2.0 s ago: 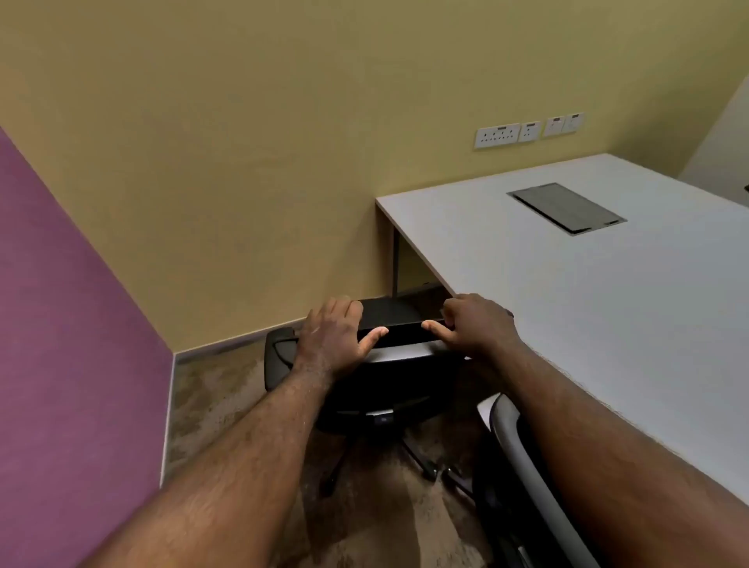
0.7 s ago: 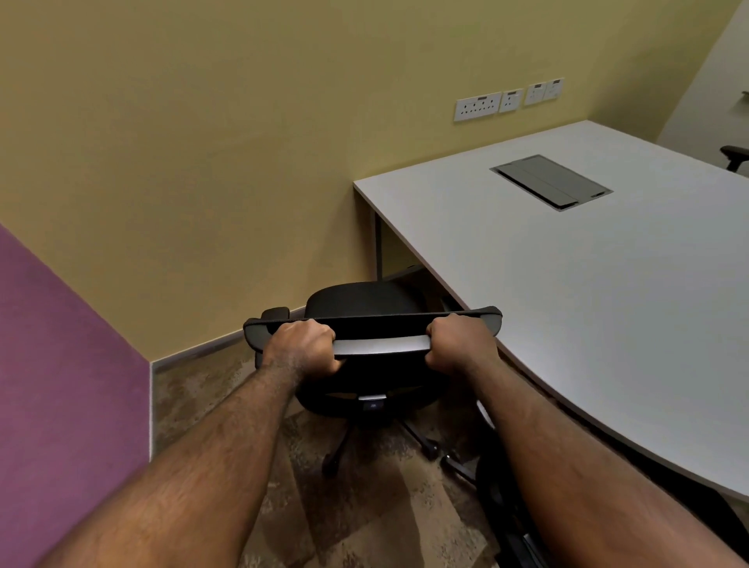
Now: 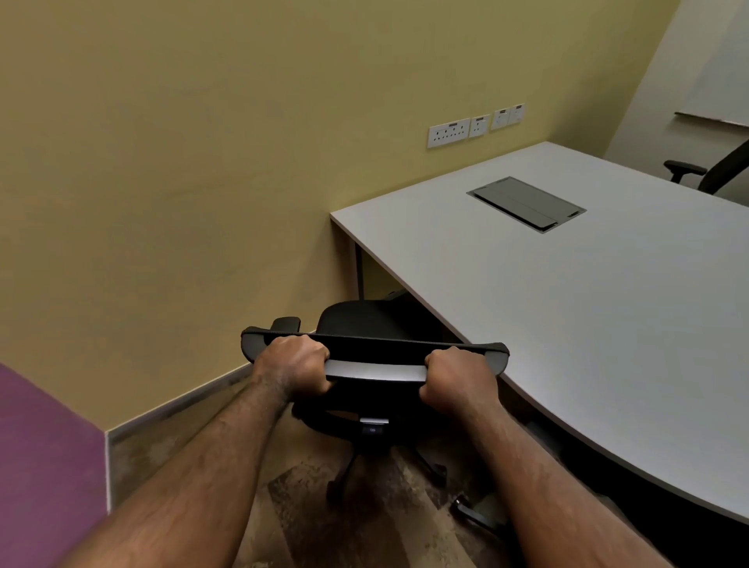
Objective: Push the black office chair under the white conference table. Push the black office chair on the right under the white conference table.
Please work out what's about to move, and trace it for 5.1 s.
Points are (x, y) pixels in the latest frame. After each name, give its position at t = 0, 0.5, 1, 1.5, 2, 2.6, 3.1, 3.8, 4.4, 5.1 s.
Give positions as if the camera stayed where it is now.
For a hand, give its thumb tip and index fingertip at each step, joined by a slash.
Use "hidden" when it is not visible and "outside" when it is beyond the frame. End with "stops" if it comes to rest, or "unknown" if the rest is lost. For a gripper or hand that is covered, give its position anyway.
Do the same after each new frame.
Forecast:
black office chair: (374, 389) (379, 360) (379, 333) (365, 316) (364, 298) (363, 284) (358, 275) (363, 271) (364, 269) (380, 272)
left hand: (325, 376)/(315, 373) (330, 329)/(321, 324) (328, 292)/(319, 287) (316, 265)/(308, 259) (318, 246)/(314, 240) (321, 228)/(316, 220) (318, 217)/(314, 210) (326, 213)/(322, 206) (327, 211)/(323, 204) (354, 217)/(383, 191)
right hand: (431, 385)/(434, 382) (423, 347)/(426, 346) (405, 317)/(408, 316) (376, 294)/(377, 293) (367, 273)/(372, 270) (360, 254)/(363, 252) (347, 244)/(351, 243) (358, 239)/(362, 239) (357, 237)/(362, 238) (370, 242)/(407, 218)

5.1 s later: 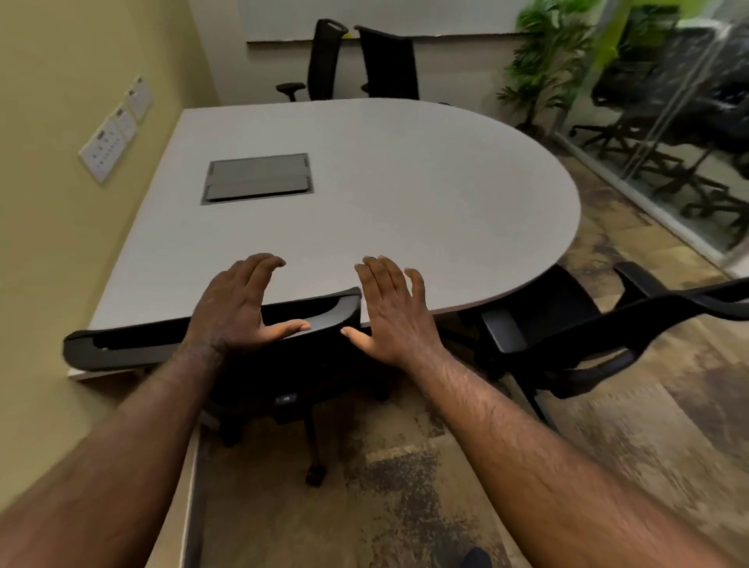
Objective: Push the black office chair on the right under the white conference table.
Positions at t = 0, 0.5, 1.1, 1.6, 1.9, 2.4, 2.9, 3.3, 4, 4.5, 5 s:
black office chair: (585, 340) (585, 340) (585, 340) (585, 340) (585, 340) (612, 332) (595, 332) (579, 336) (569, 323) (543, 310) (542, 305)
left hand: (313, 320)/(287, 260) (507, 265)/(476, 184) (728, 222)/(700, 156) outside outside outside outside (746, 313)/(728, 312) (706, 285)/(695, 287) (665, 266)/(654, 267) (671, 257)/(656, 259)
right hand: (352, 325)/(371, 262) (525, 275)/(569, 205) outside outside outside outside outside outside outside (720, 242)/(732, 243) (713, 230)/(718, 232)

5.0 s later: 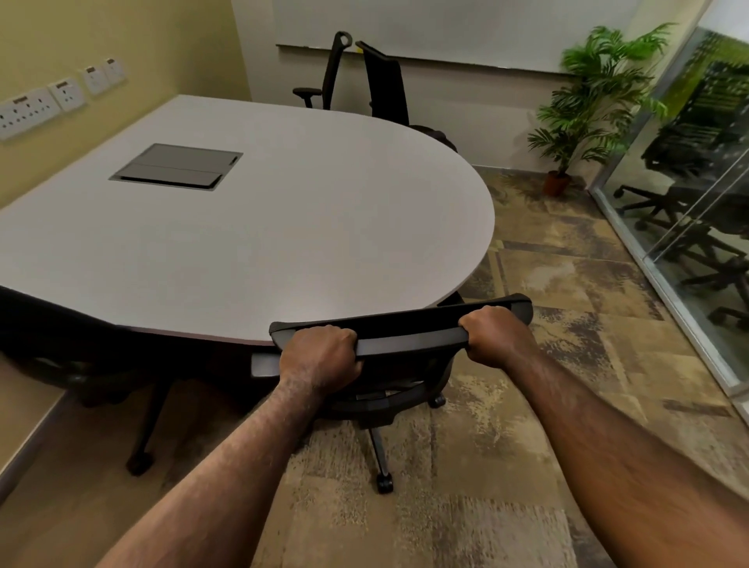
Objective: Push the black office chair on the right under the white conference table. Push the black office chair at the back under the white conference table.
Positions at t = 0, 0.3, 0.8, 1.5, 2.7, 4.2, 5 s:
black office chair: (389, 369) (394, 365) (376, 359) (359, 345) (361, 344) (500, 298) hidden
left hand: (359, 355)/(345, 352) (371, 351)/(355, 351) (350, 342)/(333, 342) (323, 325)/(308, 324) (336, 329)/(314, 323) (597, 169)/(575, 104) (586, 121)/(568, 85)
right hand: (475, 339)/(471, 343) (479, 330)/(476, 332) (455, 319)/(454, 319) (428, 305)/(428, 304) (426, 315)/(424, 300) (682, 185)/(736, 140) (650, 130)/(681, 104)

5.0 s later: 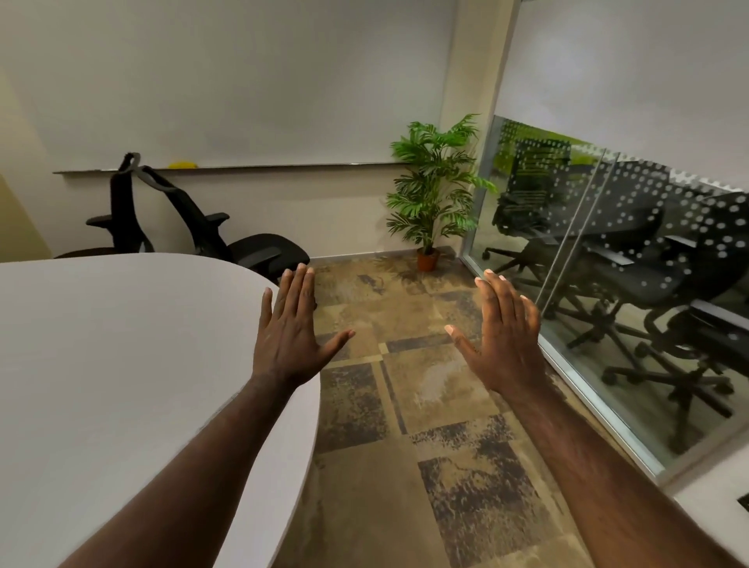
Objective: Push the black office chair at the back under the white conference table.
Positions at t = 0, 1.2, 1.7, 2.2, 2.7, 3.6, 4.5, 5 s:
black office chair: (217, 240) (217, 240) (217, 240) (217, 240) (217, 240) (200, 227) (210, 241) (225, 242)
left hand: (352, 324)/(310, 268) (321, 213)/(294, 196) (289, 199)/(265, 189) (250, 177)/(225, 169) (184, 172)/(157, 167) (141, 190)/(140, 174) (163, 195)/(161, 190) (184, 206)/(185, 199)
right hand: (450, 324)/(479, 278) (362, 206)/(369, 187) (325, 191)/(329, 177) (280, 172)/(281, 161) (216, 171)/(214, 158) (147, 186)/(153, 172) (166, 195)/(174, 198) (206, 198)/(210, 196)

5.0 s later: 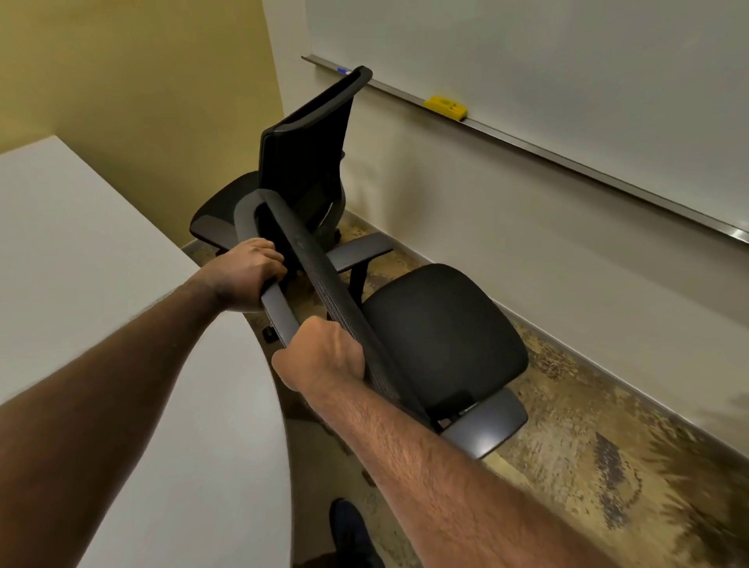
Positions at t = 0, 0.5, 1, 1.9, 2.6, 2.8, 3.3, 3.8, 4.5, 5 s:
black office chair: (369, 334) (388, 343) (405, 385) (423, 448) (434, 434) (425, 419) (404, 391) (409, 371) (388, 359) (357, 364)
left hand: (263, 311)/(275, 295) (336, 396)/(341, 396) (400, 486)/(392, 488) outside outside outside (538, 467)/(533, 483) (571, 386)/(571, 399) (526, 336)/(535, 345) (470, 328)/(468, 344)
right hand: (286, 353)/(306, 345) (406, 441)/(431, 449) (505, 521)/(514, 521) outside (696, 500)/(685, 492) (667, 458)/(661, 454) (603, 358)/(602, 354) (579, 281)/(569, 281) (514, 251)/(505, 249) (453, 243)/(450, 238)

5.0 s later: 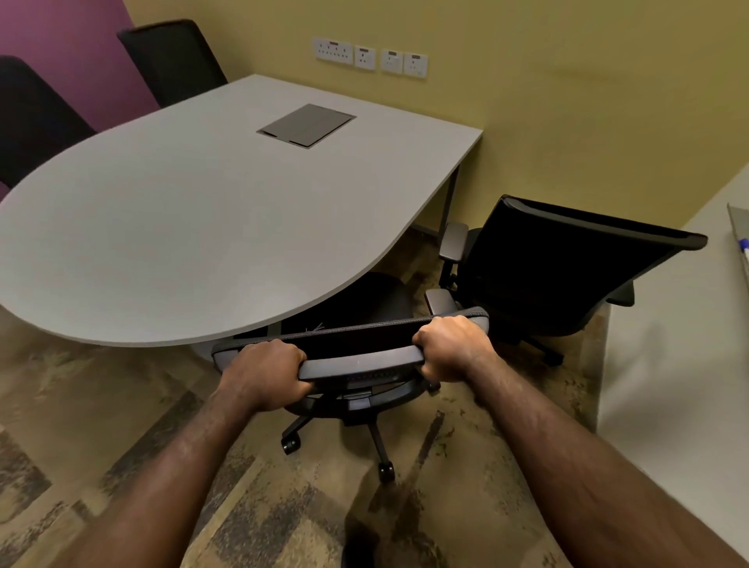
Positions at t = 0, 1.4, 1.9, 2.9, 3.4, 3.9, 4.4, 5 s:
black office chair: (360, 372) (385, 307) (390, 301) (394, 333) (358, 367) (318, 361) (303, 345) (312, 315)
left hand: (310, 377)/(296, 377) (350, 323)/(341, 324) (361, 316)/(352, 318) (357, 354)/(346, 356) (310, 395)/(299, 395) (268, 382)/(255, 387) (253, 361)/(240, 364) (272, 325)/(261, 326)
right hand: (423, 366)/(422, 357) (432, 282)/(433, 276) (436, 268)/(440, 265) (441, 309)/(446, 301) (409, 343)/(415, 336) (369, 337)/(374, 333) (355, 319)/(360, 315) (367, 286)/(371, 280)

